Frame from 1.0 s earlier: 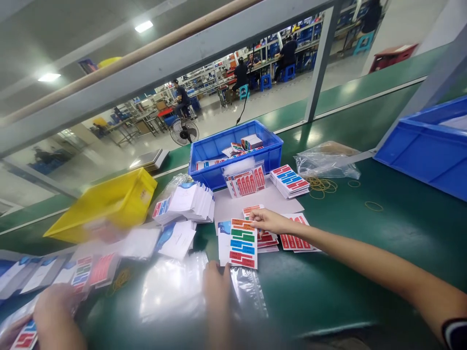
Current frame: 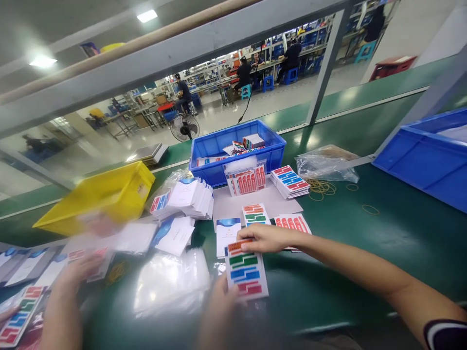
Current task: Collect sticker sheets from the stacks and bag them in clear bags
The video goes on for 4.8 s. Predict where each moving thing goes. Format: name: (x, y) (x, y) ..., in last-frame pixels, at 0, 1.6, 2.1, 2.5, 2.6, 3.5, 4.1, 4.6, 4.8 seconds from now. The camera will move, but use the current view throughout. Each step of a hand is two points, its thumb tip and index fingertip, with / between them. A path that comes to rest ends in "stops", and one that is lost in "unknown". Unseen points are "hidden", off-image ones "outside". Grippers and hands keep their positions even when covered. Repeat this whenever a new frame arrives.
multicolour sticker sheet: (245, 270) hidden hidden hidden (277, 288) (286, 286) (292, 285) hidden hidden
white and blue leaflet: (247, 271) hidden hidden hidden hidden hidden (302, 282) (276, 301) (275, 299)
red sticker sheet: (293, 227) (293, 232) (294, 231) (281, 272) (278, 277) (319, 288) (307, 292) (298, 327) (295, 325)
clear plastic bag: (244, 301) (244, 301) (244, 301) (244, 301) (244, 301) (250, 281) (243, 285) (264, 283) (265, 281)
right hand: (243, 250)/(247, 253) (304, 252)/(290, 239) (305, 248)/(290, 240) (307, 288)/(285, 274) (304, 316)/(283, 298) (327, 290)/(326, 291) (312, 284)/(306, 256) (286, 308)/(287, 326) (284, 307)/(288, 324)

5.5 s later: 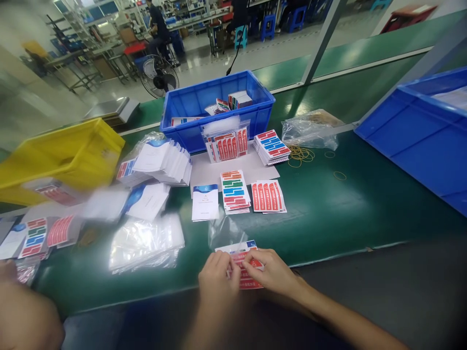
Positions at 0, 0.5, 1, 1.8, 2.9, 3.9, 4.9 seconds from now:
multicolour sticker sheet: hidden (235, 253) (243, 248) (264, 243) hidden hidden hidden
white and blue leaflet: (238, 253) (238, 249) (249, 247) (272, 243) (262, 244) (229, 251) (244, 247)
red sticker sheet: (247, 271) (247, 261) (253, 255) (269, 254) (264, 255) hidden (244, 248)
clear plastic bag: (226, 235) (214, 257) (211, 248) (215, 242) (222, 238) (229, 251) (244, 247)
left hand: (231, 262)/(233, 272) (243, 266)/(246, 277) (201, 254)/(204, 263) (233, 244)/(237, 252) (241, 244)/(243, 248) (220, 247)/(221, 263) (229, 249)/(233, 253)
right hand: (246, 261)/(247, 270) (244, 252)/(247, 264) (259, 248)/(254, 236) (271, 248)/(263, 245) (265, 244)/(256, 245) (258, 258)/(251, 238) (255, 247)/(249, 250)

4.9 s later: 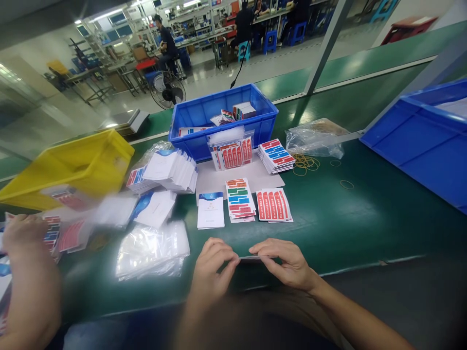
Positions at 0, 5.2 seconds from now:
right hand: (261, 257)/(255, 260) (274, 223)/(265, 203)

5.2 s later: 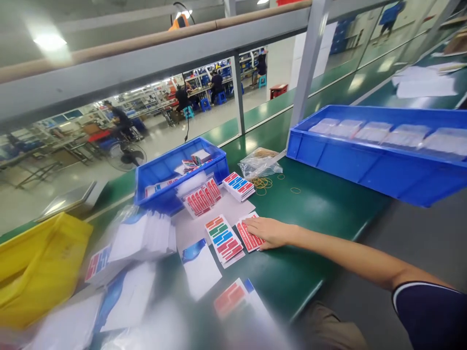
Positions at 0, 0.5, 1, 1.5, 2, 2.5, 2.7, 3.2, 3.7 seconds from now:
multicolour sticker sheet with leaflet: hidden hidden hidden (230, 316) (236, 307) (232, 303) (233, 303) (226, 300) (234, 297)
red sticker sheet: (251, 232) (251, 231) (245, 253) (231, 315) (236, 310) (233, 306) (234, 308) (236, 310) (242, 307)
clear plastic bag: hidden hidden hidden outside outside outside outside (186, 325) (192, 317)
right hand: (261, 250)/(245, 233) (258, 246)/(256, 245) (261, 258)/(249, 259) (250, 301)/(233, 273) (238, 303)/(239, 309) (238, 300)/(236, 306) (238, 302)/(236, 306) (237, 292)/(229, 294) (241, 291)/(233, 292)

